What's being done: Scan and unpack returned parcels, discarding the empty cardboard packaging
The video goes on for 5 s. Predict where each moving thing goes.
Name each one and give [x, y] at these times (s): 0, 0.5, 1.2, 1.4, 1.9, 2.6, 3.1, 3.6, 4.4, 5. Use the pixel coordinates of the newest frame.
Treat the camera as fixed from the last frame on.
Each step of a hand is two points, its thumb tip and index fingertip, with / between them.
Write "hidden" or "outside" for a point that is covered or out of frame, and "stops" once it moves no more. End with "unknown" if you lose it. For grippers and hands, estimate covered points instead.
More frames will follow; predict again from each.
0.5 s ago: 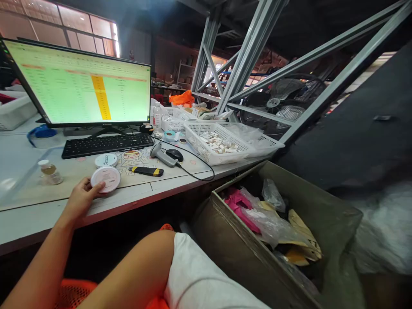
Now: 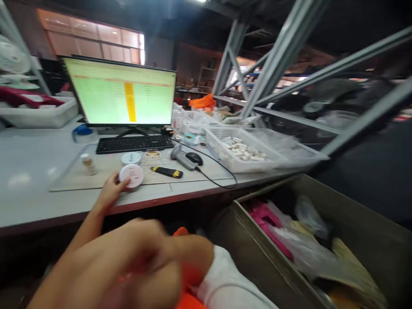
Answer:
round tin with blue and white lid: [131, 158] [131, 158] [131, 158] [131, 158] [131, 158] [119, 156] [114, 167] [120, 169] [120, 173] [120, 173]
small bottle with white cap: [89, 165] [89, 165] [89, 165] [89, 165] [89, 165] [89, 165] [89, 165] [89, 165] [86, 162] [112, 158]
gray barcode scanner: [183, 158] [176, 158] [163, 158] [152, 177] [160, 167] [164, 165] [155, 171] [149, 171] [156, 167] [155, 163]
left hand: [131, 178]/[128, 175] [131, 176]/[126, 174] [131, 176]/[125, 174] [131, 176]/[126, 175] [131, 164]/[126, 156] [116, 145]/[123, 149] [120, 161]/[116, 155] [123, 161]/[123, 158] [89, 158]/[85, 158] [105, 153]/[107, 149]

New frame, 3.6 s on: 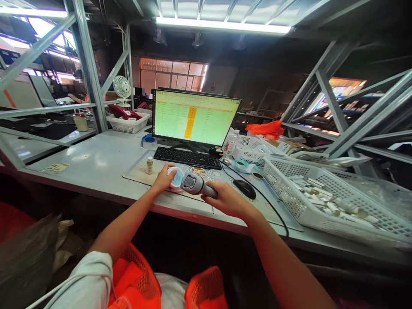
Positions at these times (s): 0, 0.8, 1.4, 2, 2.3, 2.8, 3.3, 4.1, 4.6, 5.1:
small bottle with white cap: [149, 166] [148, 163] [171, 166] [171, 166] [175, 169] [175, 170] [151, 166] [152, 170] stops
gray barcode scanner: [198, 186] [204, 185] [206, 181] [208, 180] [207, 181] [207, 181] [223, 181] [228, 187] stops
left hand: [175, 170]/[174, 168] [151, 161]/[148, 160] [169, 161]/[169, 159] [169, 162]/[168, 159] [173, 165]/[173, 162] [173, 165]/[173, 163] [154, 163]/[152, 162] [155, 174]/[152, 172] stops
right hand: [203, 196]/[206, 196] [209, 194]/[213, 196] [210, 193]/[211, 194] [212, 191]/[209, 191] [211, 192]/[206, 193] [211, 193]/[207, 193] [224, 186]/[228, 181] [240, 188]/[241, 180] stops

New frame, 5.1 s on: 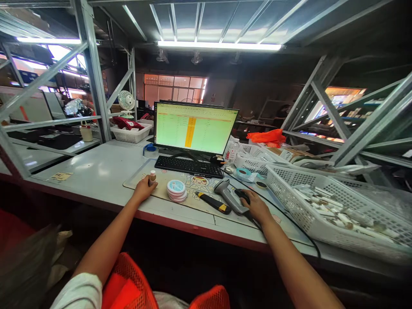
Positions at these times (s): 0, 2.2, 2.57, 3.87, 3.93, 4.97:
gray barcode scanner: [230, 197] [230, 197] hidden hidden hidden [191, 164]
brown cardboard parcel with shipping label: hidden hidden hidden [116, 180] [143, 187] [170, 201]
right hand: [241, 197]/[241, 191] [170, 222]/[161, 198] [155, 200]/[154, 192] unknown

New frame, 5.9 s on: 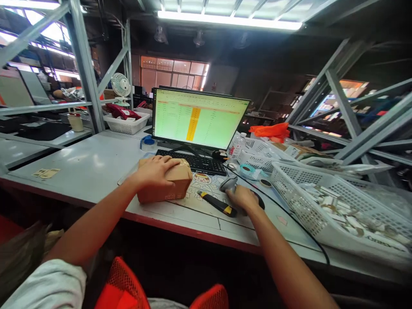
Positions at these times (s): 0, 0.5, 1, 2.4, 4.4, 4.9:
gray barcode scanner: [230, 186] hidden hidden [238, 199] stops
brown cardboard parcel with shipping label: [165, 179] [164, 178] [164, 179] [164, 182] [172, 192] [171, 191]
black and yellow utility knife: [218, 203] [218, 203] [218, 203] [188, 178] hidden [280, 185]
left hand: [172, 183]/[179, 161] [177, 178]/[178, 159] [178, 178]/[180, 160] [158, 190]/[169, 168] [156, 204]/[157, 191] [154, 200]/[154, 175]
right hand: [229, 188]/[236, 190] [210, 173]/[210, 170] [205, 171]/[209, 167] [190, 186]/[186, 173] [153, 167]/[152, 167] [230, 191]/[231, 191]

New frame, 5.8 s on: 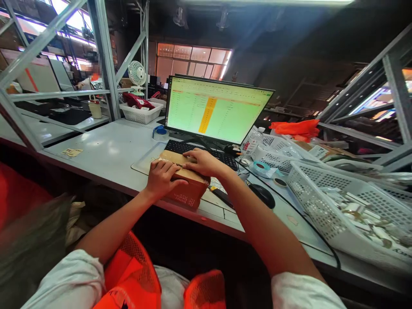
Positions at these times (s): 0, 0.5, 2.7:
right hand: [182, 166]/[182, 156] [190, 143]/[193, 147] unknown

